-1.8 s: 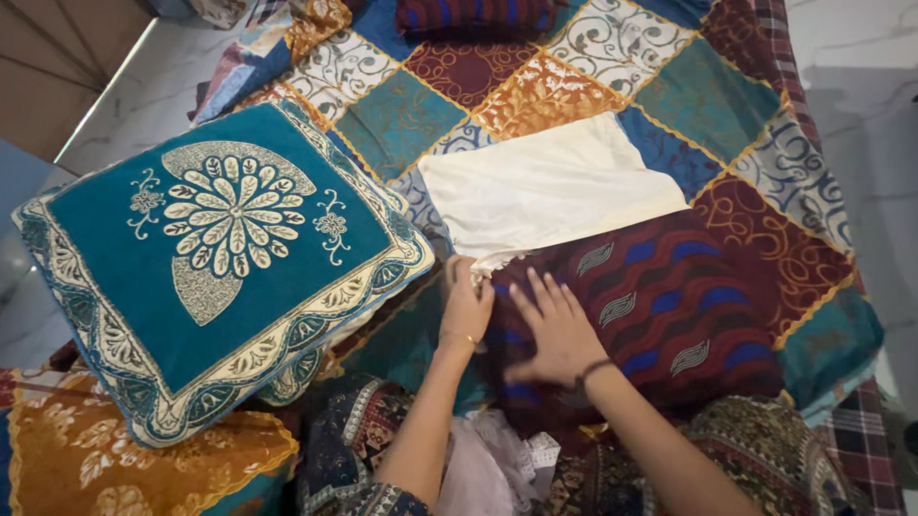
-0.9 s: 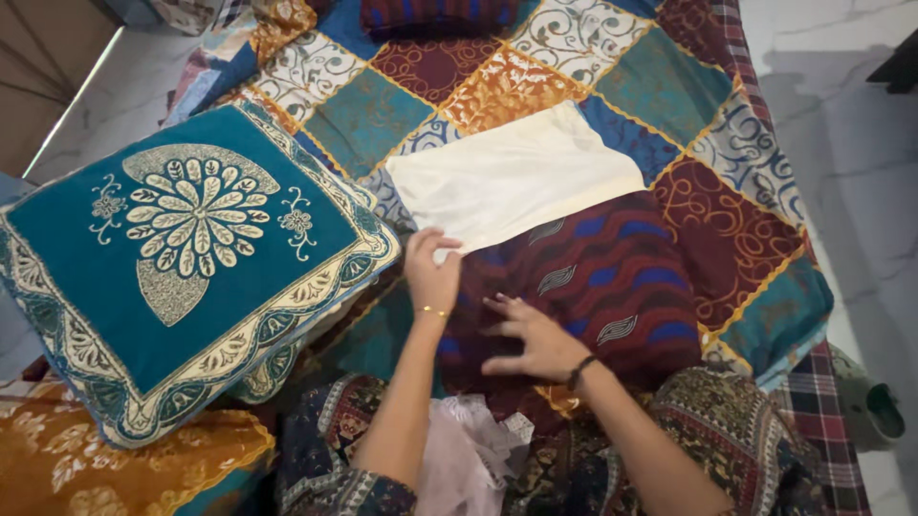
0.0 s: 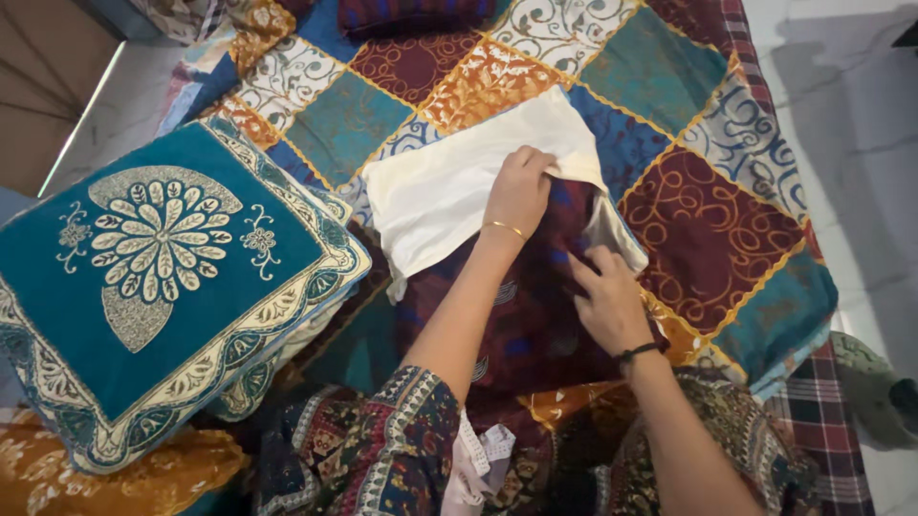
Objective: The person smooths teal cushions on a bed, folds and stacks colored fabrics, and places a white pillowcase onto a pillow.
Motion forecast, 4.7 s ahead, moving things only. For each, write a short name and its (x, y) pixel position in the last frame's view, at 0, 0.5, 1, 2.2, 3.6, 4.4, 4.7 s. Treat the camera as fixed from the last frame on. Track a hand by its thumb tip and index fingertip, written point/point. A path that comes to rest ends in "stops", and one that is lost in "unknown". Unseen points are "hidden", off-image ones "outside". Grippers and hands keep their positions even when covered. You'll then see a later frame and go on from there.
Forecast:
teal embroidered cushion cover with white back: (473, 186) (486, 194) (494, 184) (472, 194) (500, 194) (494, 183) (497, 179)
maroon and blue patterned pillow: (524, 308) (530, 337) (529, 311) (584, 254) (600, 257) (589, 271) (574, 287)
left hand: (544, 179)/(555, 163) (563, 273)/(575, 255) (416, 277)/(412, 269) (445, 299)/(443, 300) (504, 280)/(495, 284) (538, 221)/(547, 183) (594, 176)/(621, 136)
right hand: (575, 293)/(570, 255) (585, 272)/(599, 252) (591, 292)/(600, 272) (546, 287)/(533, 286) (536, 289)/(527, 292) (615, 285)/(631, 255) (597, 299)/(610, 261)

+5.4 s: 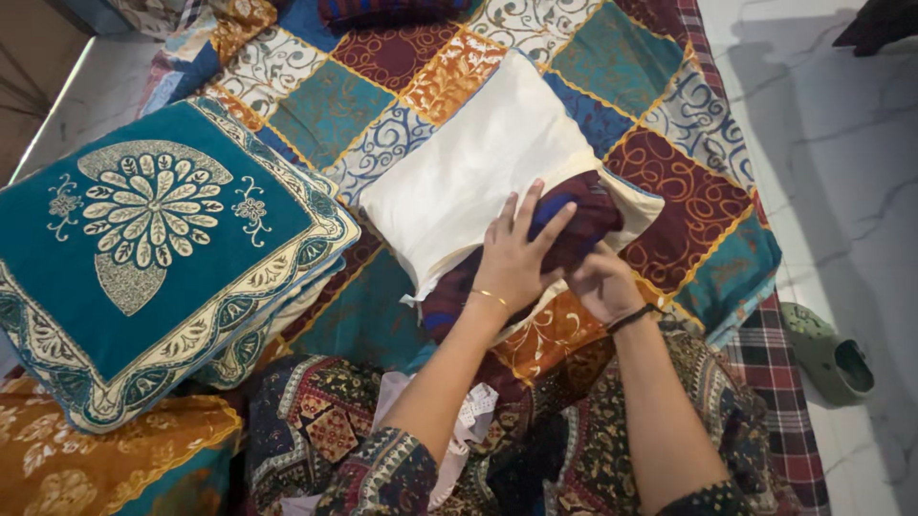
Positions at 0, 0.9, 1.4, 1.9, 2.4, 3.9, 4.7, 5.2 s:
teal embroidered cushion cover with white back: (480, 172) (495, 179) (494, 180) (495, 183) (500, 172) (497, 174) (494, 182) (486, 194)
maroon and blue patterned pillow: (531, 251) (525, 249) (539, 255) (517, 277) (508, 276) (472, 239) (440, 250) (414, 235)
left hand: (566, 268)/(569, 204) (591, 269)/(606, 212) (568, 280)/(598, 254) (587, 277)/(588, 248) (474, 324)/(482, 274) (481, 318)/(471, 313) (460, 293)/(436, 303) (429, 272)/(421, 260)
right hand: (586, 262)/(570, 218) (599, 269)/(598, 267) (643, 283)/(638, 271) (595, 268)/(582, 264) (549, 266)/(568, 214) (506, 292)/(493, 276) (576, 268)/(583, 255) (559, 240)/(570, 234)

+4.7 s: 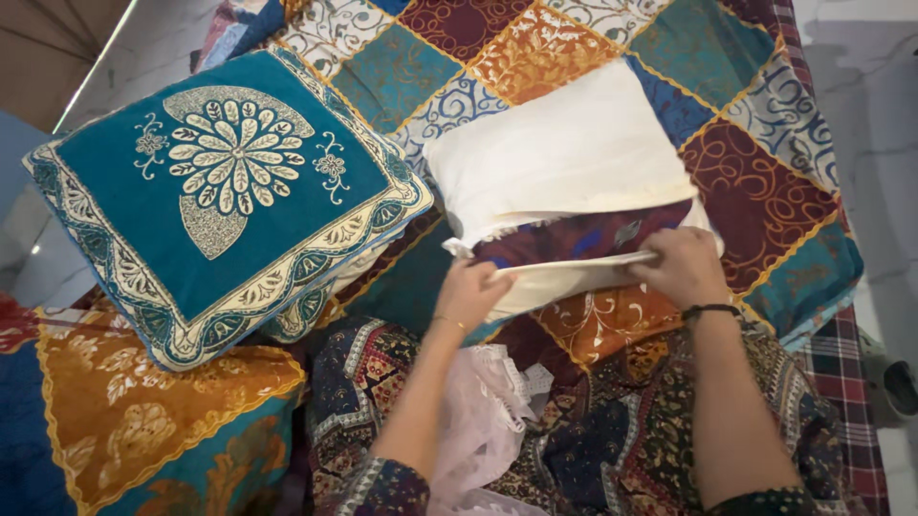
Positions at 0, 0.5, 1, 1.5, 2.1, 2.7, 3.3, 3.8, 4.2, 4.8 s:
teal embroidered cushion cover with white back: (559, 169) (549, 181) (554, 186) (556, 184) (554, 196) (564, 213) (564, 208) (556, 205) (568, 202) (573, 209)
maroon and blue patterned pillow: (581, 238) (549, 222) (561, 224) (580, 223) (589, 266) (580, 252) stops
left hand: (511, 280)/(485, 288) (480, 255)/(471, 242) (480, 248)/(471, 239) (525, 239)/(534, 215) (534, 264)/(535, 264) (648, 304)/(640, 283) (612, 252)/(611, 241) (604, 256)/(598, 248) (542, 281)/(532, 260) (530, 257)/(527, 256)
right hand: (633, 267)/(642, 255) (620, 236)/(631, 231) (623, 228)/(629, 226) (622, 232)/(617, 231) (605, 269)/(609, 262) (670, 273)/(674, 240) (684, 261)/(681, 249) (616, 274)/(629, 243) (595, 263)/(594, 248) (580, 258)/(577, 249)

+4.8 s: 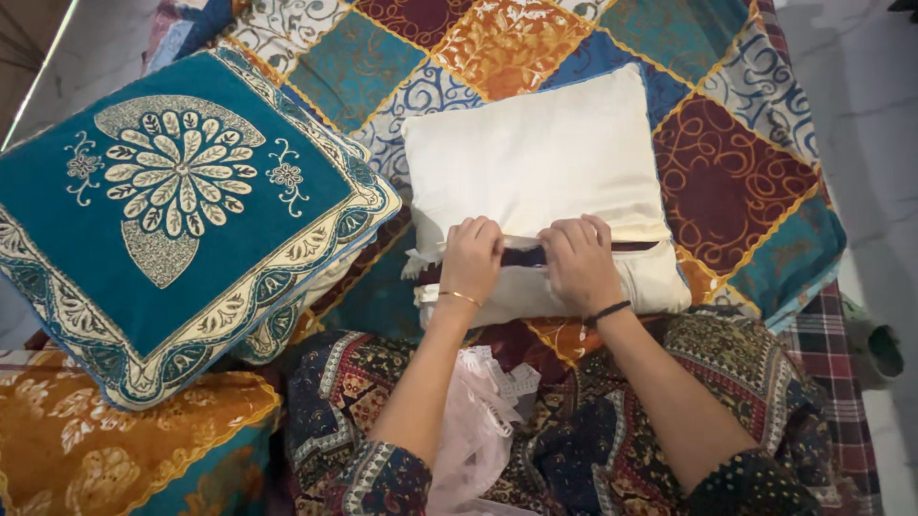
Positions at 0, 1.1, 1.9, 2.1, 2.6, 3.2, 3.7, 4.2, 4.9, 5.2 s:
teal embroidered cushion cover with white back: (538, 193) (535, 190) (537, 191) (537, 190) (535, 189) (530, 194) (523, 200) (531, 203) (525, 201) (523, 205)
left hand: (498, 246)/(494, 246) (431, 271)/(430, 243) (433, 270)/(428, 256) (425, 261)/(423, 254) (431, 271)/(430, 251) (427, 279)/(434, 266) (504, 268)/(504, 243) (536, 270)/(544, 262) (553, 266)/(547, 247) (528, 263)/(522, 254)
right hand: (549, 244)/(545, 235) (539, 247)/(540, 226) (467, 286)/(450, 267) (469, 280)/(463, 255) (458, 262)/(456, 250) (461, 272)/(462, 257) (542, 284)/(544, 255) (575, 256)/(579, 252) (639, 256)/(644, 216) (642, 254)/(644, 226)

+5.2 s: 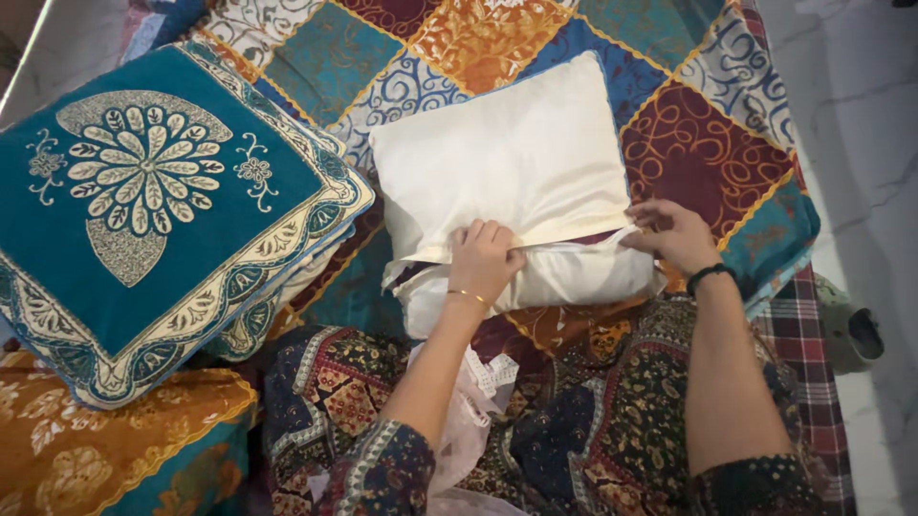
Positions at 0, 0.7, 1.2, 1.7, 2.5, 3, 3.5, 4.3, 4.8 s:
left hand: (515, 251)/(508, 242) (585, 271)/(579, 251) (554, 243)/(557, 236) (538, 253)/(551, 229) (476, 258)/(477, 252) (404, 264)/(404, 255) (410, 273)/(399, 259) (408, 273)/(402, 262) (412, 266)/(410, 258)
right hand: (627, 241)/(630, 213) (623, 235)/(614, 215) (581, 248)/(577, 240) (575, 231)/(571, 224) (541, 259)/(538, 246) (483, 265)/(482, 247) (493, 243)/(495, 237) (416, 322)/(409, 301) (493, 249)/(490, 243)

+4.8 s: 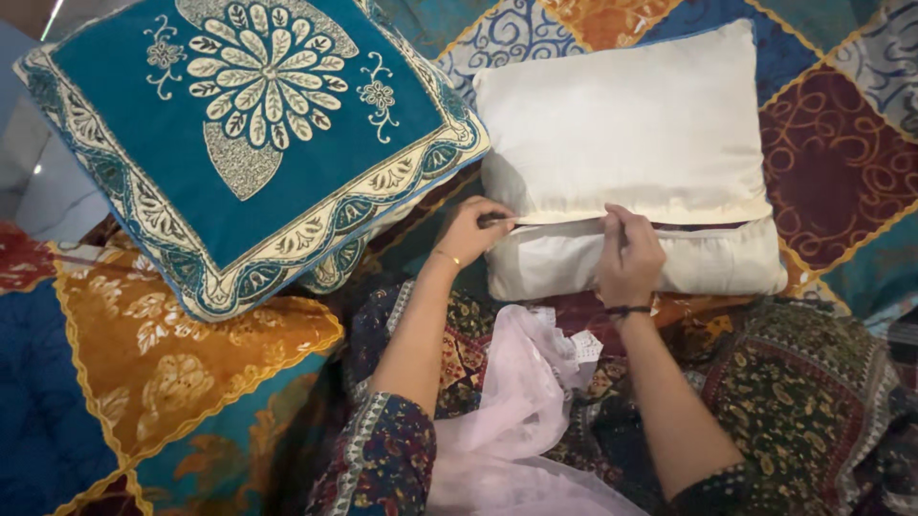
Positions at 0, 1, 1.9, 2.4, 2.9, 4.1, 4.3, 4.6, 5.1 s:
teal embroidered cushion cover with white back: (628, 163) (630, 157) (636, 167) (625, 175) (720, 40) (627, 158) (628, 155) (625, 196) (615, 187)
maroon and blue patterned pillow: (696, 225) (696, 225) (696, 225) (696, 235) (706, 102) hidden hidden hidden hidden
left hand: (510, 227)/(507, 218) (522, 238)/(523, 230) (666, 260)/(667, 218) (614, 300)/(653, 244) (672, 249)/(644, 142) (659, 312)/(656, 294) (632, 311)/(629, 307) (574, 322)/(594, 324) (536, 175)/(480, 144)
right hand: (612, 221)/(608, 214) (583, 275)/(579, 251) (673, 266)/(660, 251) (728, 235)/(726, 234) (767, 109)/(786, 95) (692, 238)/(707, 229) (693, 231)/(793, 187) (686, 206)/(772, 167) (718, 194)/(740, 210)

